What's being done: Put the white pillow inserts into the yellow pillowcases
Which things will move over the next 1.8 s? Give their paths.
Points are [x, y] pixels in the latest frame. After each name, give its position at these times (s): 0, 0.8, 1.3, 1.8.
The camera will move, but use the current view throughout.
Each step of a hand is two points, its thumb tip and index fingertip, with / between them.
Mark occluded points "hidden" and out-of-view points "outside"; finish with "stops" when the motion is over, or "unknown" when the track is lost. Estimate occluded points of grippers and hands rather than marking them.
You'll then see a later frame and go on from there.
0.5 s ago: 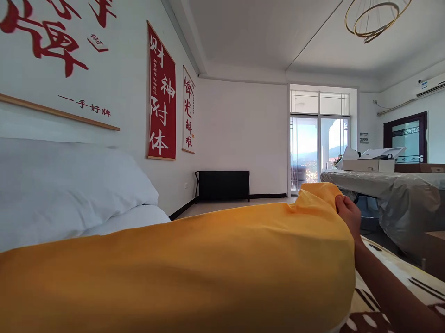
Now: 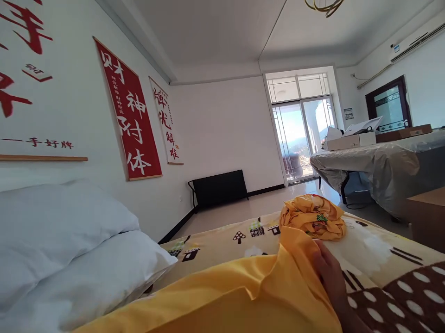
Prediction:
yellow pillowcase with white pillow inside: [229, 298] [226, 288] [223, 259] [217, 261]
right hand: [308, 246]/[304, 253] [341, 228]/[332, 233] [316, 233]/[314, 240] [301, 241]/[297, 237]

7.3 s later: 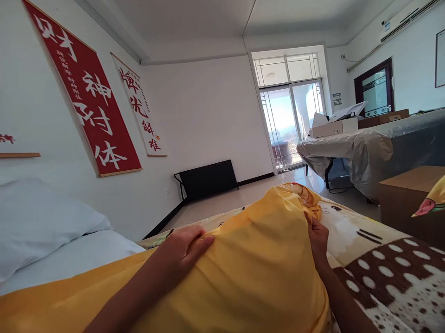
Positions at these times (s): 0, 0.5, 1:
yellow pillowcase with white pillow inside: [216, 277] [213, 287] [221, 228]
left hand: [213, 233]/[208, 244] [242, 212]/[226, 229] [189, 174]/[179, 195]

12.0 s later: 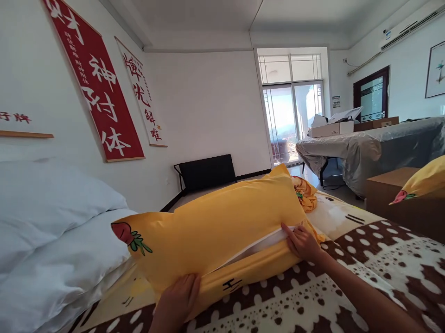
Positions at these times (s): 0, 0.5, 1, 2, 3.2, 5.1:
yellow pillowcase with white pillow inside: [219, 236] [213, 241] [209, 250] [238, 225] [222, 222] [238, 269]
left hand: [194, 286]/[197, 286] [191, 305]/[188, 317] [198, 294]/[203, 277] [223, 197]/[222, 198] [293, 238]/[292, 226] unknown
right hand: [289, 240]/[279, 227] [301, 188]/[302, 178] [313, 172]/[314, 182] [300, 202]/[297, 196] [296, 217]/[292, 217] [281, 239]/[274, 234]

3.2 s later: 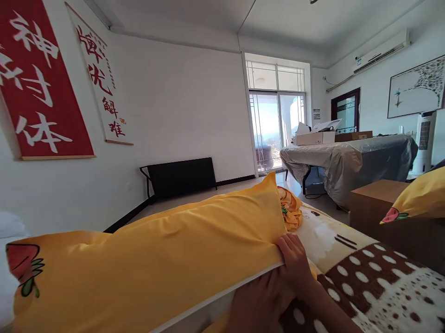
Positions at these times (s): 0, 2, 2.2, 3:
yellow pillowcase with white pillow inside: [167, 273] outside outside outside
right hand: [283, 256]/[278, 257] [262, 295]/[251, 283] [263, 277]/[255, 279] [268, 270]/[261, 265]

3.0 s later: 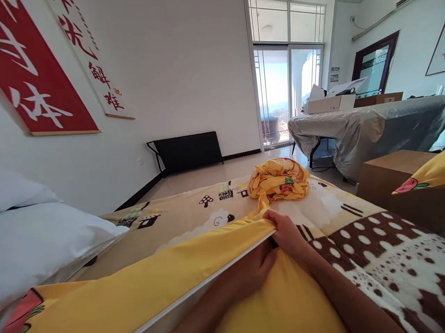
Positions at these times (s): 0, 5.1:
yellow pillowcase with white pillow inside: [195, 291] [204, 264]

